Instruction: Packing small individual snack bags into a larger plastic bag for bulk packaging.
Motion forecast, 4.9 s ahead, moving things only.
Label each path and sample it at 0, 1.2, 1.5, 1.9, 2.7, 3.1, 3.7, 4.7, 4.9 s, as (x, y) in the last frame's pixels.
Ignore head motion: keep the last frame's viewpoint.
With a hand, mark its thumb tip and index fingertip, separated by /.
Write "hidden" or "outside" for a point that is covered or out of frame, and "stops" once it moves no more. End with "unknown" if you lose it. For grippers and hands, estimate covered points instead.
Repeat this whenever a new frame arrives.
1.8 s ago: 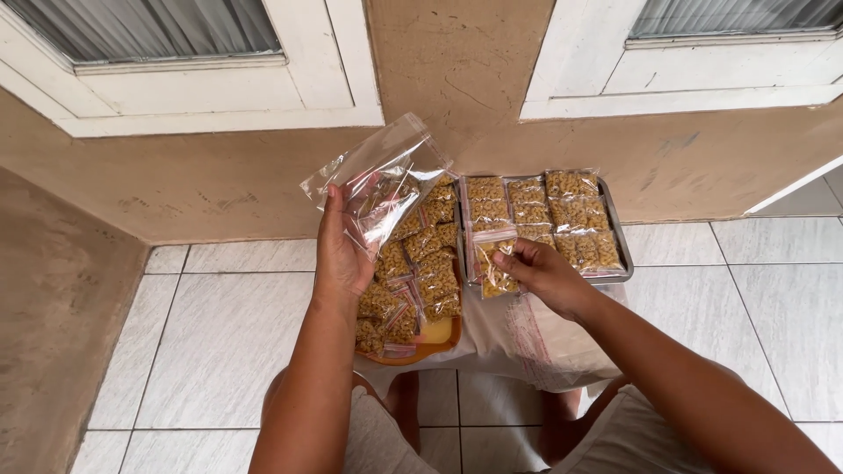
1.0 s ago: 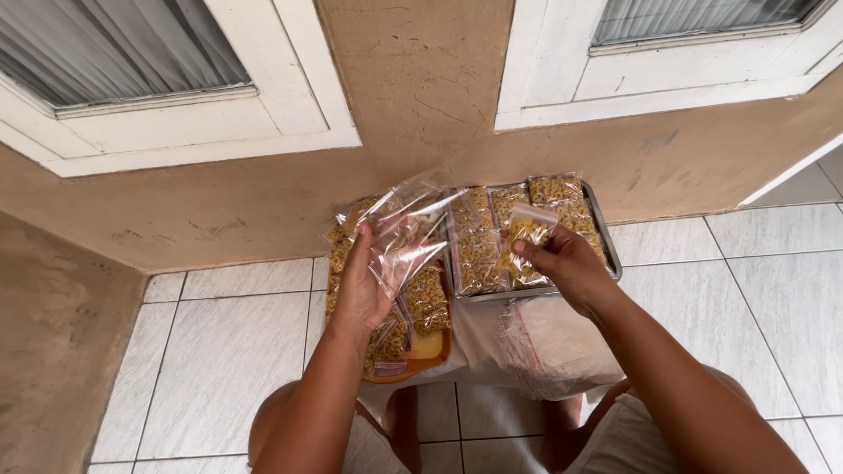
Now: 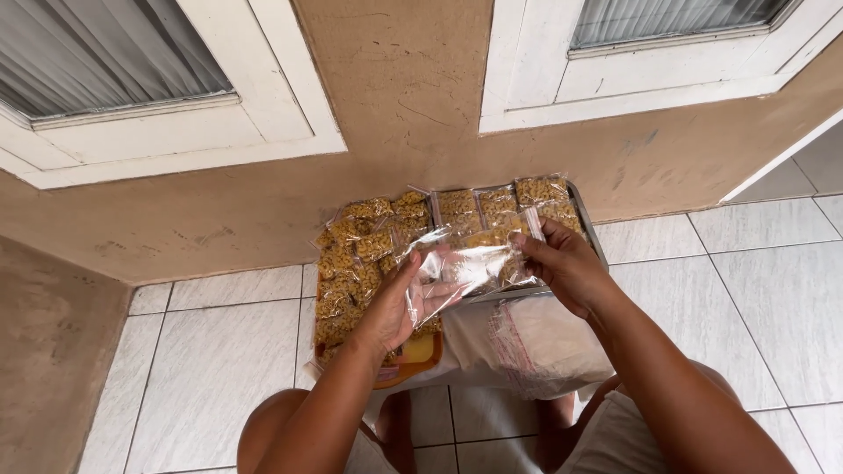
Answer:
large clear plastic bag: (461, 267) (492, 268) (491, 269) (494, 270) (494, 272) (496, 269) (482, 269) (480, 265) (477, 263)
small zip bag of yellow snacks: (512, 233) (471, 279) (465, 283) (472, 289) (468, 291) (467, 281) stops
left hand: (414, 252)/(447, 249) (442, 275)/(456, 254) (447, 268)/(461, 250) (463, 289)/(467, 264) (453, 273)/(467, 263) (468, 301)/(463, 266) (468, 285)/(465, 262) (447, 281)/(453, 275) (451, 273)/(460, 268)
right hand: (521, 237)/(520, 232) (498, 271)/(492, 260) (499, 278)/(486, 258) (496, 281)/(487, 272) (494, 282)/(475, 274) (503, 277)/(482, 265) (500, 282)/(481, 275) (509, 279)/(491, 270) (513, 280)/(492, 270)

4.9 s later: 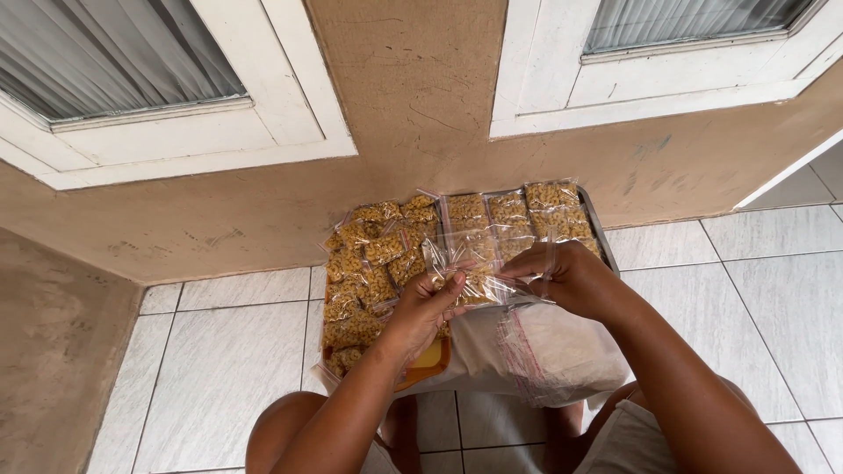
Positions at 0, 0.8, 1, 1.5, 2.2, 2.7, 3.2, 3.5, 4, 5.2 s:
large clear plastic bag: (487, 267) (488, 264) (488, 263) (489, 263) (488, 264) (481, 258) (386, 201) (335, 190) (306, 194) (363, 207)
small zip bag of yellow snacks: (473, 286) (468, 285) (469, 284) (468, 283) (468, 286) (463, 275) (388, 234) (343, 228) (319, 229) (370, 235)
small zip bag of yellow snacks: hidden hidden hidden hidden hidden hidden (411, 296) (411, 296) (410, 294) (485, 258)
left hand: (461, 277)/(470, 273) (476, 292)/(474, 270) (473, 295)/(472, 270) (473, 294)/(474, 281) (470, 281)/(476, 264) (462, 283)/(464, 258) (389, 240)/(395, 222) (340, 230)/(342, 214) (309, 227)/(313, 216) (364, 233)/(364, 226)
right hand: (524, 285)/(502, 275) (516, 286)/(507, 282) (518, 286)/(507, 282) (516, 289)/(506, 284) (512, 289)/(495, 268) (528, 266)/(515, 250) (506, 271)/(494, 252) (459, 312)/(444, 295) (420, 306)/(413, 294) (497, 280)/(492, 265)

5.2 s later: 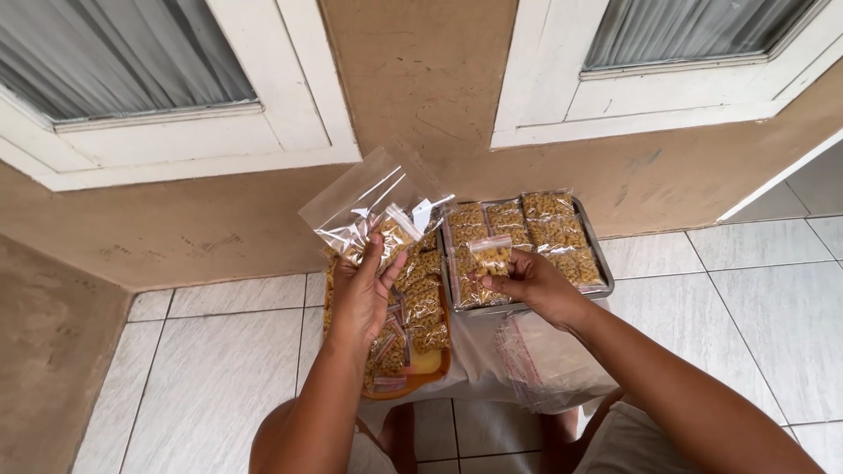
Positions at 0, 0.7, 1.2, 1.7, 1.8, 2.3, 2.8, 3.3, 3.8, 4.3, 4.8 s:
large clear plastic bag: (377, 211) (415, 223) (465, 255) (477, 252) (475, 251) (496, 265) (501, 271) (506, 279) (506, 283) stops
small zip bag of yellow snacks: (383, 238) (425, 253) (457, 275) (464, 280) (461, 280) (472, 291) (482, 298) (481, 301) (487, 309) stops
small zip bag of yellow snacks: (491, 263) (538, 253) (552, 244) (558, 247) (559, 248) (535, 255) (515, 260) (503, 266) (489, 277) stops
left hand: (378, 237)/(377, 230) (393, 242)/(412, 230) (422, 258)/(442, 240) (439, 266)/(441, 257) (434, 262)/(435, 256) (451, 269)/(457, 260) (458, 273)/(471, 262) (452, 274)/(460, 271) (446, 278)/(456, 284) (451, 278)/(456, 285) (479, 286)/(477, 304)
right hand: (502, 285)/(497, 271) (532, 246)/(527, 246) (551, 243)/(551, 227) (559, 245)/(556, 233) (561, 245)/(558, 231) (550, 249)/(542, 244) (541, 256)/(534, 248) (530, 272)/(522, 253) (530, 284)/(518, 254) (518, 280)/(509, 263) (527, 290)/(515, 267)

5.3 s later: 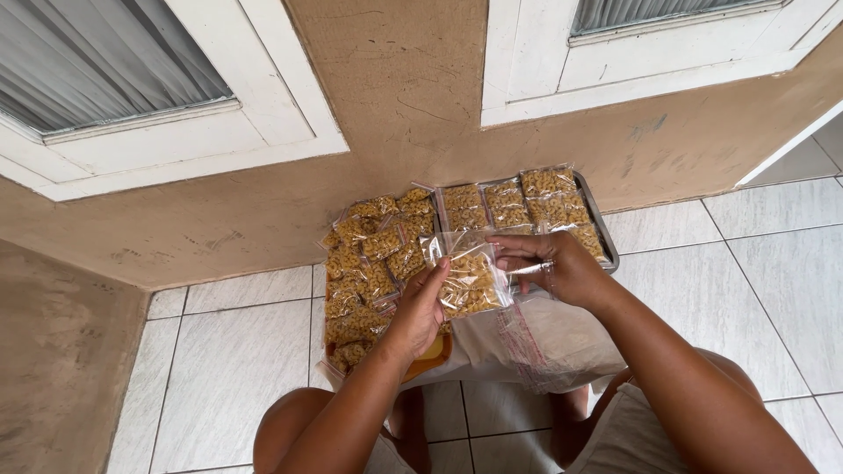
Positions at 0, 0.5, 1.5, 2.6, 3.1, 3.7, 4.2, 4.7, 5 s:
large clear plastic bag: (486, 270) (482, 267) (480, 267) (478, 267) (476, 265) (476, 269) (475, 269) (461, 259) (407, 234)
small zip bag of yellow snacks: (474, 296) (474, 295) (476, 295) (473, 296) (473, 295) (474, 298) (473, 299) (464, 289) (427, 264)
small zip bag of yellow snacks: (466, 267) (465, 262) (464, 263) (461, 266) (461, 266) (460, 265) (458, 268) (449, 261) (404, 240)
left hand: (441, 266)/(440, 288) (457, 265)/(442, 287) (460, 288)/(457, 276) (456, 287)/(455, 280) (462, 259)/(453, 291) (461, 283)/(463, 278) (479, 288)/(476, 271) (458, 275)/(461, 271) (416, 252)/(425, 252)
right hand: (504, 273)/(490, 238) (500, 263)/(487, 231) (498, 263)/(488, 236) (495, 262)/(487, 237) (496, 267)/(488, 243) (502, 260)/(493, 240) (499, 259)/(491, 239) (511, 250)/(501, 232) (530, 218)/(516, 212)

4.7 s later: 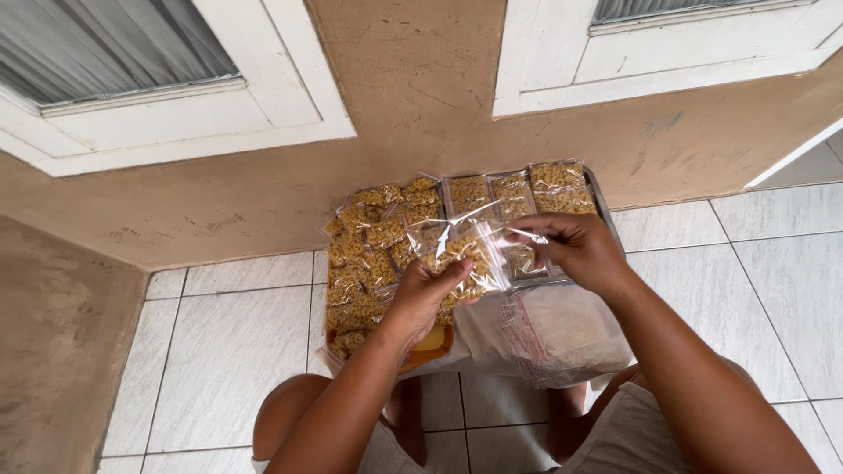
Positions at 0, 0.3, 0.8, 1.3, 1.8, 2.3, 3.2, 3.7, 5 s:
large clear plastic bag: (472, 250) (419, 223) (351, 190) (323, 186) (313, 184) (315, 184) (333, 183) (389, 198) (494, 254)
small zip bag of yellow snacks: (473, 280) (438, 254) (372, 230) (347, 224) (339, 224) (341, 223) (360, 220) (407, 237) (482, 288)
small zip bag of yellow snacks: (458, 252) (415, 228) (338, 205) (314, 202) (304, 203) (306, 201) (324, 199) (377, 211) (459, 258)
small zip bag of yellow snacks: hidden (428, 311) (428, 311) (417, 314) (419, 316) (413, 298) (435, 280) (523, 225) (522, 234)
left hand: (467, 266)/(470, 262) (428, 242)/(436, 242) (341, 214)/(350, 208) (325, 205)/(341, 215) (314, 204)/(327, 205) (317, 206)/(328, 203) (330, 210)/(343, 212) (386, 218)/(394, 222) (470, 283)/(469, 268)
right hand: (525, 243)/(515, 224) (545, 211)/(530, 204) (467, 300)/(452, 282) (424, 322)/(419, 297) (418, 335)/(422, 319) (405, 295)/(407, 296) (436, 296)/(433, 282) (522, 232)/(524, 229) (549, 228)/(543, 229)

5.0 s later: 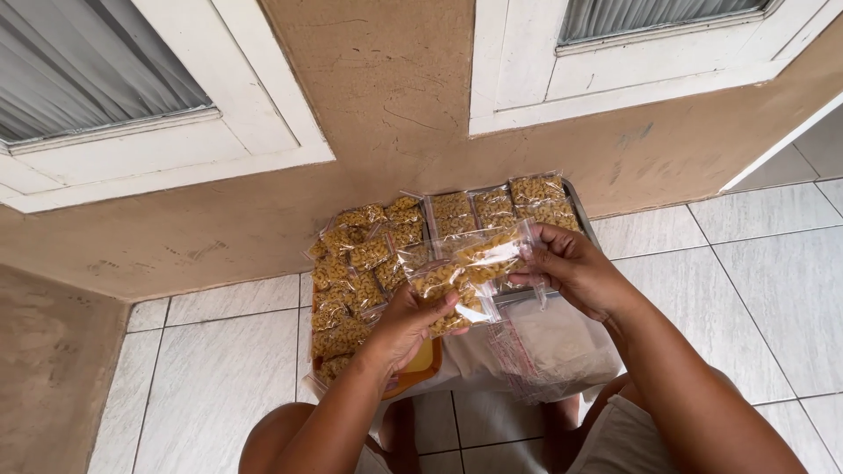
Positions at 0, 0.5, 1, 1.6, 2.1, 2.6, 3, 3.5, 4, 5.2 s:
large clear plastic bag: (472, 274) (470, 281) (476, 281) (481, 288) (480, 294) (472, 294) (479, 299) (475, 297) stops
small zip bag of yellow snacks: (462, 308) (463, 314) (470, 313) (471, 322) (469, 329) stops
small zip bag of yellow snacks: (439, 279) (443, 283) (456, 286) (461, 296) (459, 303) stops
small zip bag of yellow snacks: (495, 254) (481, 262) (469, 262) (458, 269) (454, 276) (449, 274) stops
left hand: (450, 304)/(450, 288) (445, 293)/(442, 270) (453, 296)/(451, 276) (458, 301)/(455, 279) (448, 293)/(448, 278) (456, 295)/(454, 281) (455, 297)/(456, 277) (459, 296)/(463, 284) (456, 287)/(464, 283) (456, 288)/(460, 286)
right hand: (521, 247)/(516, 248) (510, 267)/(503, 255) (509, 266)/(502, 243) (504, 275)/(495, 249) (502, 285)/(492, 250) (500, 287)/(491, 257) (498, 293)/(486, 263) (495, 287)/(488, 264) (493, 282)/(486, 260) (494, 290)/(487, 268)

